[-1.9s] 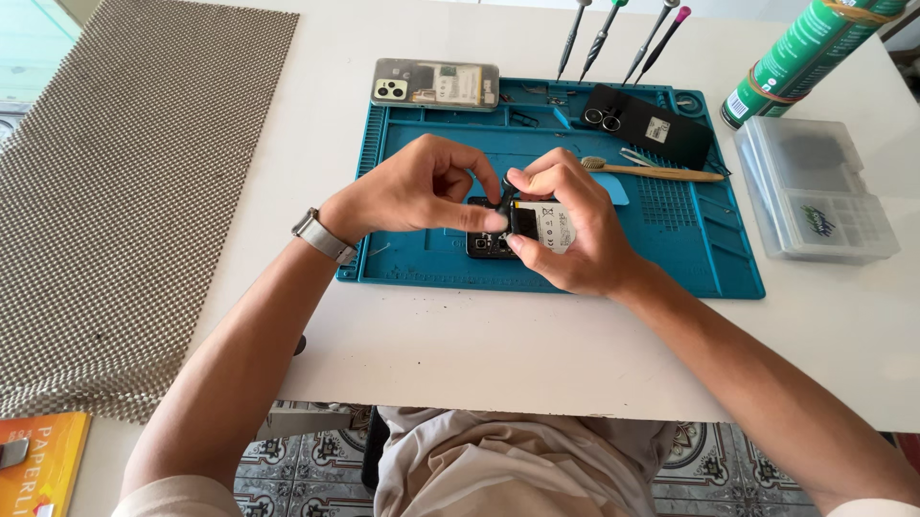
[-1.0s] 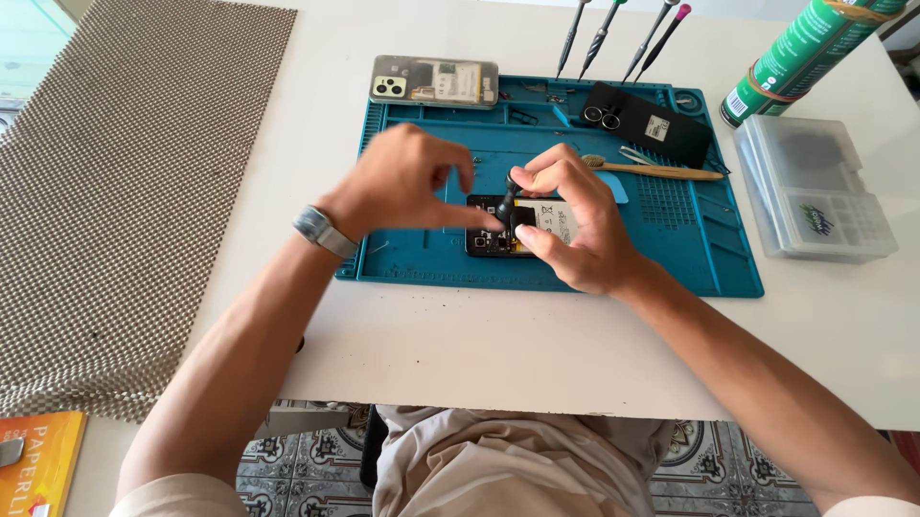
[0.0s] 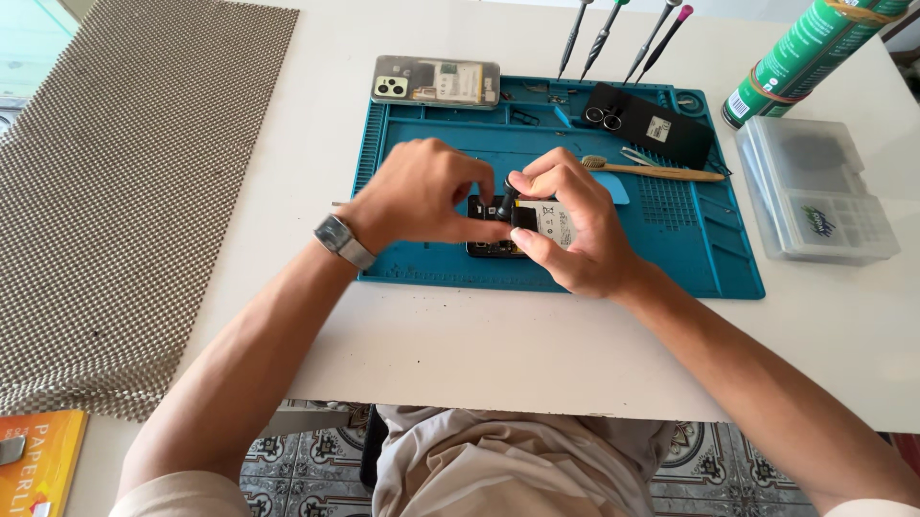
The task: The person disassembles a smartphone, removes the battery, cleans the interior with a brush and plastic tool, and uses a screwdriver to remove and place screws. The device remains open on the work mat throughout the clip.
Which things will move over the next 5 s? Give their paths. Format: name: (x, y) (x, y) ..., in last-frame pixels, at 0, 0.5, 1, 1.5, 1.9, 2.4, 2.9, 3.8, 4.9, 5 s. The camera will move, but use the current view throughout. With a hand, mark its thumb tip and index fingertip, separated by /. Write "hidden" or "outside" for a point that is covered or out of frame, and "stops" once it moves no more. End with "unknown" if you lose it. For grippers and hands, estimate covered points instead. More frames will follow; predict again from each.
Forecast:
dark grey precision screwdriver: (507, 204) (509, 208) (508, 198) (522, 156) (502, 166) (501, 166) (509, 156) (514, 156) (521, 153) (521, 153)
left hand: (505, 240)/(476, 205) (447, 169)/(434, 159) (457, 182)/(453, 166) (448, 183)/(453, 169) (451, 182)/(455, 169) (452, 182)/(455, 167) (472, 183)/(472, 172) (479, 187)/(463, 175) (477, 186)/(471, 172) (475, 184)/(471, 175)
right hand: (519, 234)/(529, 204) (511, 227)/(524, 190) (509, 221)/(520, 173) (520, 170)/(541, 137) (503, 180)/(522, 153) (501, 178)/(521, 158) (509, 173)/(539, 145) (513, 173)/(549, 147) (519, 170)/(558, 144) (519, 169)/(558, 143)

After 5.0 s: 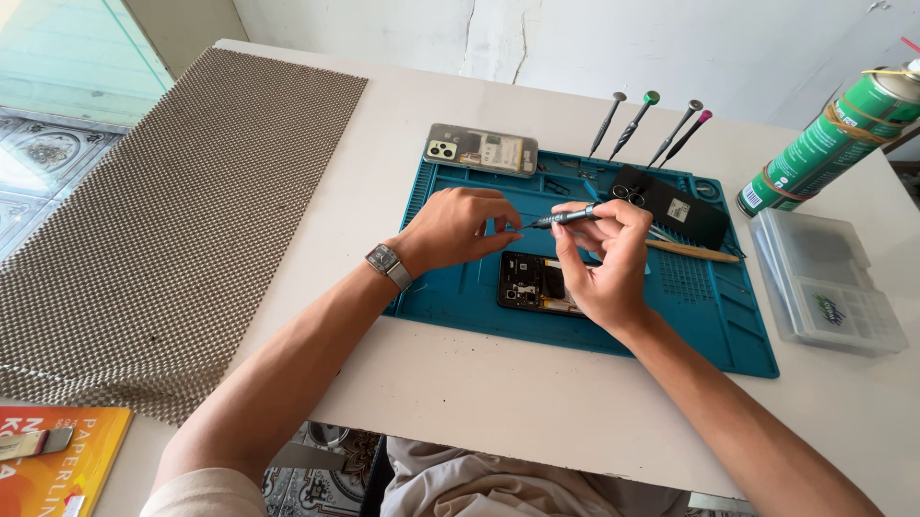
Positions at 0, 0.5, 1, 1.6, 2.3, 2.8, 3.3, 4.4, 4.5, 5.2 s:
dark grey precision screwdriver: (562, 217) (562, 217) (567, 217) (566, 218) (562, 220) (556, 222) (544, 229) (534, 233) (532, 233) (514, 243)
left hand: (516, 239)/(512, 230) (517, 244)/(511, 233) (519, 238)/(514, 231) (522, 239)/(516, 231) (521, 243)/(513, 236) (516, 204)/(508, 253) (523, 216)/(500, 262) (522, 220)/(495, 263) (520, 220)/(493, 264) (518, 223)/(476, 263)
right hand: (558, 230)/(596, 211) (560, 231)/(596, 212) (563, 230)/(602, 211) (562, 230)/(602, 211) (557, 232)/(596, 212) (550, 236)/(586, 210) (542, 243)/(570, 213) (529, 250)/(550, 220) (533, 249)/(549, 223) (516, 264)/(518, 222)

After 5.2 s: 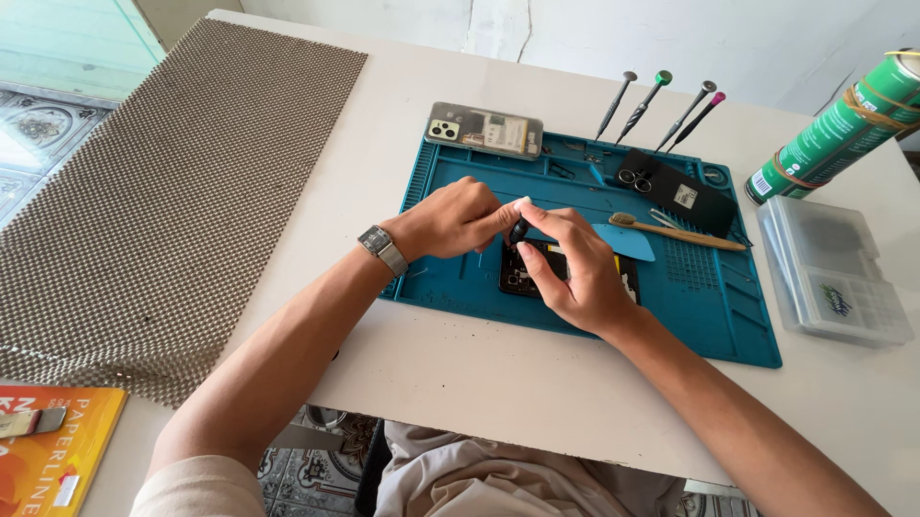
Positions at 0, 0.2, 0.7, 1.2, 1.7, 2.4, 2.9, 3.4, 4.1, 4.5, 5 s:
dark grey precision screwdriver: (519, 230) (519, 231) (524, 228) (526, 227) (525, 225) (528, 223) (534, 221) (542, 219) (544, 222) (552, 218) (583, 202)
left hand: (523, 209)/(479, 250) (523, 209)/(474, 249) (524, 200)/(496, 246) (523, 197)/(496, 246) (522, 197)/(494, 246) (522, 198)/(500, 246) (495, 176)/(481, 203) (508, 184)/(490, 209) (511, 189)/(491, 218) (499, 211)/(501, 202) (499, 217)/(501, 209)
right hand: (521, 252)/(524, 209) (521, 259)/(521, 214) (537, 256)/(534, 221) (539, 253)/(538, 214) (533, 255)/(535, 210) (535, 263)/(544, 208) (544, 266)/(552, 209) (560, 251)/(559, 201) (550, 253)/(563, 232) (548, 238)/(572, 204) (578, 209)/(603, 189)

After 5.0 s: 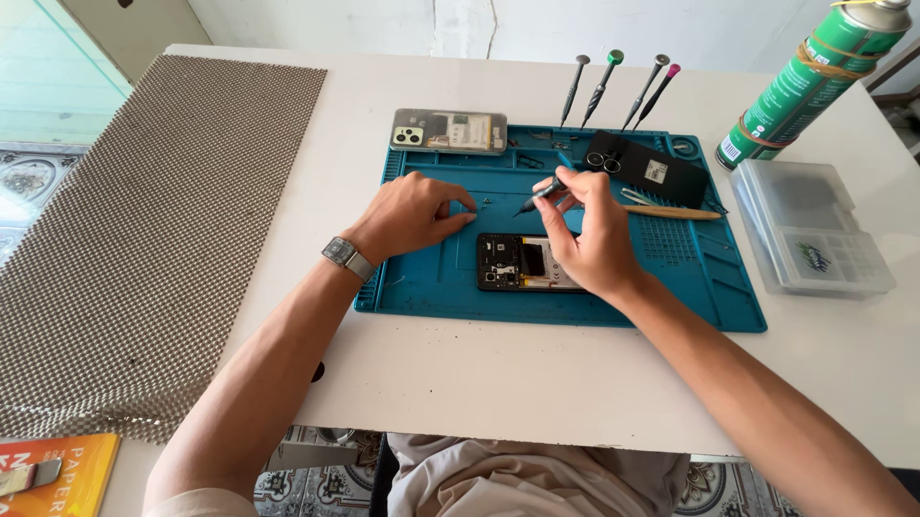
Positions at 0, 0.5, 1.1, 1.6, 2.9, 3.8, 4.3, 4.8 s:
dark grey precision screwdriver: (542, 194) (550, 191) (563, 177) (563, 179) (557, 185) (530, 202) (527, 205) (508, 206)
left hand: (466, 219)/(468, 211) (458, 215)/(458, 211) (488, 180)/(494, 194) (499, 194)/(487, 215) (495, 193)/(500, 213) (479, 224)/(472, 222) (481, 229)/(474, 227) (496, 199)/(518, 181)
right hand: (539, 202)/(559, 179) (541, 206)/(562, 178) (564, 191)/(606, 163) (564, 193)/(606, 168) (559, 198)/(597, 177) (529, 214)/(544, 178) (525, 218)/(542, 182) (519, 229)/(515, 176)

